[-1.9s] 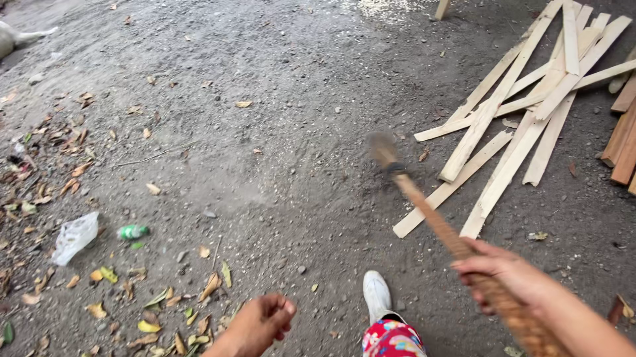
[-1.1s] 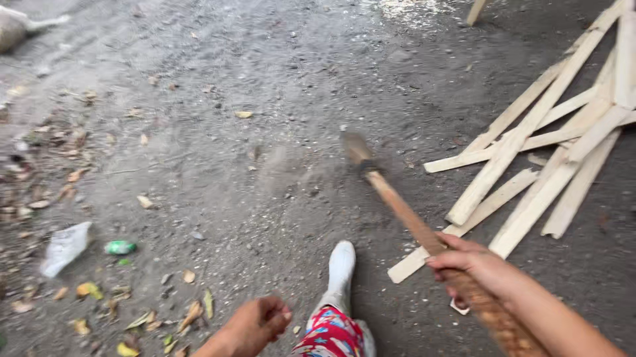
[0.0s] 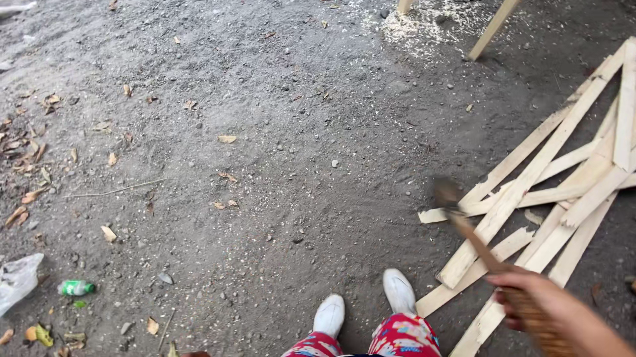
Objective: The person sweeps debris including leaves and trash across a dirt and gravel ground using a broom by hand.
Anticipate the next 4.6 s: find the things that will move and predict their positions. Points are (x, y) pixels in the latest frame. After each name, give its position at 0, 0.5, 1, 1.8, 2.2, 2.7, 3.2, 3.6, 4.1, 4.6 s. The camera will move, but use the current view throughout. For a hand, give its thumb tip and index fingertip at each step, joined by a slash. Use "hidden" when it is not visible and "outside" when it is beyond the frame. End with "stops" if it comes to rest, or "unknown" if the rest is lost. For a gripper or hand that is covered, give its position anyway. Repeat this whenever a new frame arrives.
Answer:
stick broom with wooden handle: (489, 260) (476, 183) (481, 200) outside outside outside (314, 349) outside outside outside
left hand: (241, 338)/(234, 348) (348, 251)/(343, 259) (365, 292)/(358, 296) outside outside outside outside outside outside outside
right hand: (490, 277)/(495, 280) (486, 194)/(475, 180) (496, 212)/(473, 197) outside (506, 351)/outside outside (351, 335)/(333, 318) outside (242, 352)/(229, 337) outside

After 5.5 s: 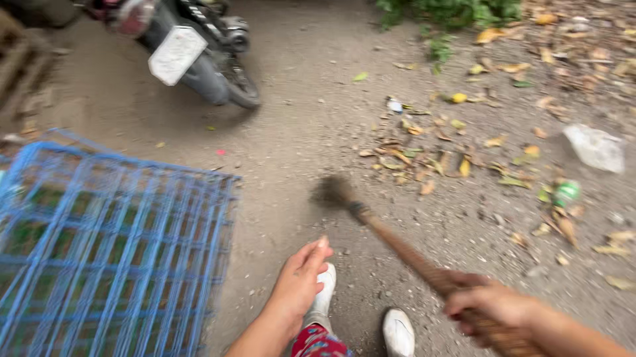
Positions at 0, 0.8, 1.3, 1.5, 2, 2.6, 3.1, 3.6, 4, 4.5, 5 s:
stick broom with wooden handle: (422, 268) (325, 207) (396, 167) (314, 164) (470, 131) (432, 111) (309, 65) (406, 64) (315, 20) (455, 3) outside
small pile of yellow and brown leaves: (427, 159) (427, 159) (411, 118) (408, 101) (457, 71) (517, 157) stops
left hand: (320, 244)/(327, 246) (272, 148)/(289, 159) (270, 136)/(288, 147) (273, 117)/(289, 132) (312, 84)/(322, 102) (323, 51)/(329, 71) (295, 13)/(305, 33) outside/(295, 22) outside/(317, 14) outside outside
right hand: (448, 306)/(443, 279) (335, 241)/(348, 221) (392, 197)/(406, 177) (322, 189)/(337, 176) (477, 158)/(483, 158) (439, 127)/(445, 128) (318, 88)/(324, 89) (390, 77)/(411, 83) (313, 33)/(324, 38) (445, 12)/(466, 20) (406, 7)/(421, 21)

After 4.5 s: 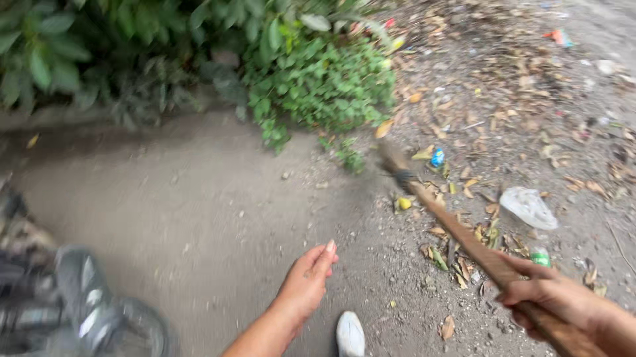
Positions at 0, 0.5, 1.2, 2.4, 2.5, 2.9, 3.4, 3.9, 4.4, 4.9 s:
stick broom with wooden handle: (471, 246) (415, 240) outside outside outside outside outside outside outside outside
left hand: (331, 248)/(337, 259) (345, 199)/(349, 210) (427, 239)/(423, 257) (595, 291)/(562, 299) outside/(602, 308) outside outside outside outside unknown
right hand: (503, 297)/(492, 258) (433, 294)/(430, 268) outside outside outside outside outside outside outside outside

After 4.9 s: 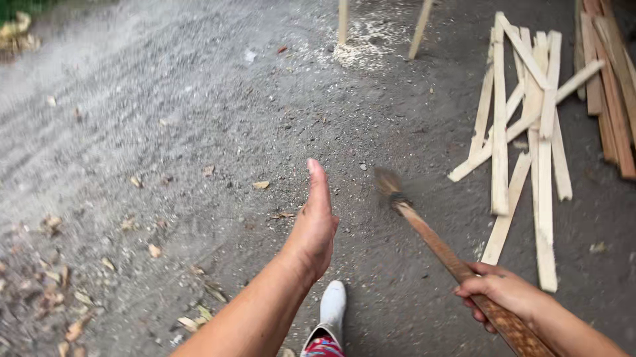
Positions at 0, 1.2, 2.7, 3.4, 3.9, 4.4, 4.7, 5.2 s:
stick broom with wooden handle: (449, 260) (375, 167) (425, 68) (414, 39) (384, 35) (433, 15) (382, 13) outside
left hand: (312, 165)/(318, 170) (274, 114)/(286, 135) (315, 25)/(313, 53) outside/(324, 17) outside outside outside outside/(296, 2)
right hand: (457, 288)/(456, 271) (400, 182)/(399, 176) (427, 75)/(429, 83) (421, 43)/(421, 49) (413, 36)/(398, 47) (440, 16)/(441, 25) (396, 7)/(392, 22) outside/(390, 2)

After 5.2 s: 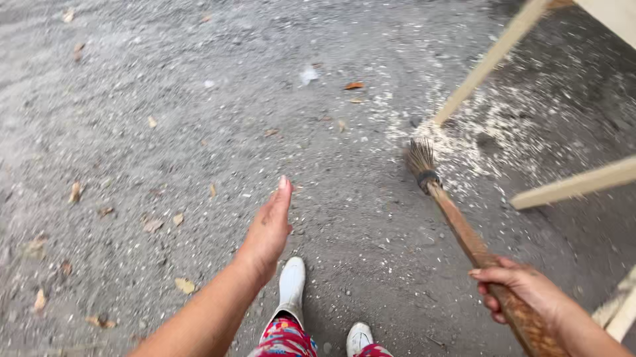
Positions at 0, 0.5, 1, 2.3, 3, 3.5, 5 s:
stick broom with wooden handle: (475, 248) (324, 200) (412, 150) (419, 68) (351, 92) (444, 67) (446, 45)
left hand: (283, 184)/(287, 187) (247, 122)/(254, 129) (286, 105)/(277, 122) (382, 151)/(364, 149) (279, 184)/(285, 183) (232, 30)/(242, 43) (294, 32)/(302, 49)
right hand: (471, 271)/(473, 269) (340, 239)/(343, 213) (418, 165)/(413, 161) (423, 73)/(418, 75) (358, 92)/(354, 90) (456, 78)/(458, 83) (460, 54)/(463, 61)

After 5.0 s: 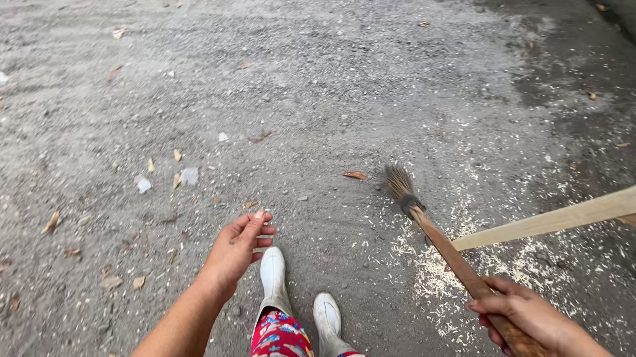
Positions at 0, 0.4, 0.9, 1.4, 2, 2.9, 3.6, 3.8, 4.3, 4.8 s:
stick broom with wooden handle: (457, 264) (356, 248) (348, 202) (291, 150) (180, 156) (236, 28) outside outside outside (163, 19)
orange-brown dry leaf: (354, 175) (354, 175) (354, 175) (354, 175) (52, 189) (24, 216) stops
small clear plastic scrap: (189, 176) (189, 176) (189, 176) (189, 176) (116, 192) (116, 201) stops
left hand: (260, 214)/(272, 221) (263, 216)/(275, 222) (174, 246)/(193, 249) (67, 133)/(91, 149) (66, 130)/(92, 151) outside/(131, 18) outside/(29, 3) outside/(18, 36) (246, 9)/(257, 50) (291, 3)/(294, 45)
right hand: (467, 299)/(474, 287) (380, 291)/(375, 250) (356, 221)/(361, 207) (297, 165)/(311, 158) (211, 181)/(212, 166) (259, 28)/(261, 38) outside outside outside outside

